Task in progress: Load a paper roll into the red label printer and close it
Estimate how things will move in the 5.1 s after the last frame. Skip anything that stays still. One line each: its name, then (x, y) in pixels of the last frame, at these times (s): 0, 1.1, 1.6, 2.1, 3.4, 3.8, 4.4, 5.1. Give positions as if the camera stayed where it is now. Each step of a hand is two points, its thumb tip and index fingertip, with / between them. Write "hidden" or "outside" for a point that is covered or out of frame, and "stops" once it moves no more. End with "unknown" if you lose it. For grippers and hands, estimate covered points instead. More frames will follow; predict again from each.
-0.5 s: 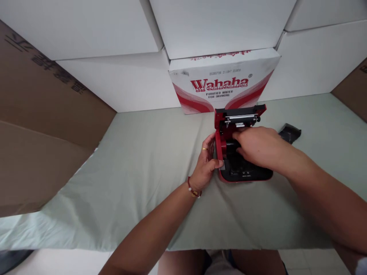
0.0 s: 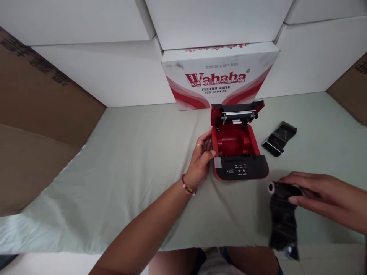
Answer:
black paper roll with white core: (285, 196) (273, 198) stops
black paper roll with white core: (276, 143) (312, 146) (299, 162) (252, 159) (231, 147) stops
left hand: (217, 152)/(213, 133) (212, 146)/(210, 140) (213, 147)/(211, 140) (213, 147)/(211, 140) (213, 148)/(211, 140) (214, 172)/(219, 152) (236, 185)/(253, 177) (232, 185)/(243, 171)
right hand: (283, 195)/(273, 186) (326, 137)/(306, 133) (277, 152)/(275, 147) (261, 154)/(239, 153) (232, 140)/(224, 140) (238, 141)/(229, 145) (256, 102)/(241, 97) (258, 158)/(245, 152)

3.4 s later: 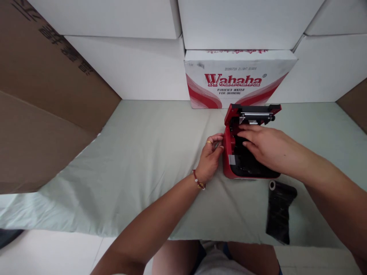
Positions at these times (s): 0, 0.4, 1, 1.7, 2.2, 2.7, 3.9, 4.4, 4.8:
black paper roll with white core: (282, 197) (282, 197) (282, 197) (282, 197) (282, 197) (282, 197) (282, 197) (285, 193) (336, 191)
black paper roll with white core: (243, 146) (245, 146) (244, 144) (244, 144) (244, 144) (244, 144) hidden (310, 185) (310, 185)
left hand: (224, 146)/(222, 139) (230, 167)/(236, 148) (248, 182)/(267, 175) (246, 181)/(259, 168) (230, 159)/(216, 125) (231, 159)/(219, 128) (211, 141)/(213, 142) (218, 157)/(217, 159) (217, 156)/(221, 158)
right hand: (245, 140)/(236, 140) (250, 142)/(240, 145) (276, 105)/(260, 99) (271, 158)/(258, 152) (283, 173)/(264, 163) (277, 176)/(265, 174) unknown

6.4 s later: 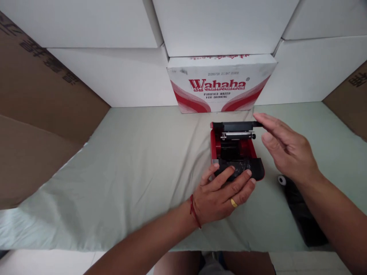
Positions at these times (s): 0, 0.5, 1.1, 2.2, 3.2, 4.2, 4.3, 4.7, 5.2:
black paper roll with white core: (231, 151) (231, 151) (231, 151) (231, 151) (271, 207) (260, 199) stops
black paper roll with white core: (291, 190) (291, 190) (291, 190) (291, 190) (291, 190) (244, 154) (239, 150) (230, 143) (228, 148)
left hand: (242, 190)/(253, 184) (239, 192)/(250, 182) (219, 163)/(220, 144) (218, 167)/(210, 133) (216, 164)/(212, 134) (217, 166)/(212, 135) (217, 166)/(212, 135) (217, 166)/(212, 135) (216, 163)/(209, 138)
right hand: (261, 136)/(252, 116) (256, 161)/(245, 155) (257, 160)/(245, 153) (235, 145)/(236, 153) (286, 199)/(277, 180) unknown

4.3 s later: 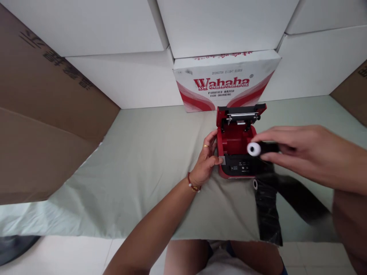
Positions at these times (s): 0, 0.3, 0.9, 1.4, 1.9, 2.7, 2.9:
black paper roll with white core: (246, 145) (236, 139) (234, 143) stops
left hand: (223, 160)/(218, 131) (224, 161)/(218, 131) (223, 158)/(215, 134) (244, 183)/(252, 174) (242, 178)/(253, 174) (212, 156)/(224, 142) (218, 156)/(224, 143)

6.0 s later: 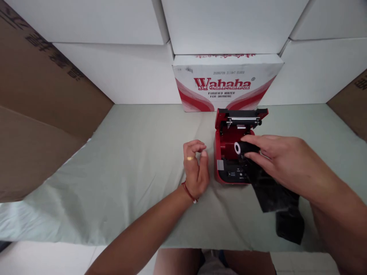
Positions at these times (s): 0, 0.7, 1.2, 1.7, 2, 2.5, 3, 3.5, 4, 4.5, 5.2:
black paper roll with white core: (249, 149) (234, 146) (234, 149) (234, 149) (234, 149) (234, 149) (234, 149) (234, 149) (234, 148) (243, 165) (261, 203)
black paper roll with white core: (290, 216) (290, 216) (290, 216) (290, 216) (290, 216) (290, 216) (290, 216) (290, 216) (290, 216) (290, 216) (289, 187)
left hand: (204, 154)/(208, 149) (244, 197)/(260, 188) (251, 201)/(266, 194) (248, 198)/(259, 192) (247, 204)/(258, 195) (213, 158)/(218, 147) (221, 163)/(209, 127) (211, 148)/(208, 136) (210, 152)/(209, 150) (210, 158)/(206, 158) (210, 156)/(209, 156)
right hand: (249, 152)/(239, 142) (237, 145)/(230, 139) (269, 129)/(259, 113) (261, 165)/(248, 156) (258, 166)/(248, 155) (262, 166)/(250, 155) (264, 186)/(248, 179) (254, 158)/(244, 162) (237, 147)/(235, 145) unknown

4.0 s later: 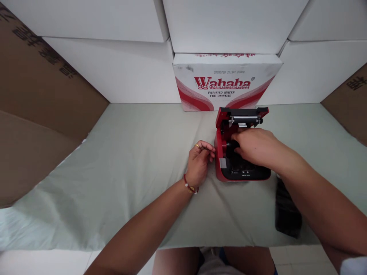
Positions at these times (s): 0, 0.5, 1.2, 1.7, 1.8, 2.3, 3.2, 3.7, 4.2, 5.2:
black paper roll with white core: (235, 147) (244, 163) (263, 200) stops
black paper roll with white core: (287, 194) (287, 194) (288, 184) (251, 153) (240, 144) (232, 142) hidden hidden hidden (234, 144)
left hand: (211, 152)/(211, 149) (211, 157)/(208, 157) (211, 156)/(211, 156) (209, 158)/(213, 154) (222, 178)/(226, 164) (248, 192)/(259, 186) (249, 190)/(258, 188) (217, 163)/(230, 151) (229, 166)/(218, 124) (208, 148)/(208, 149)

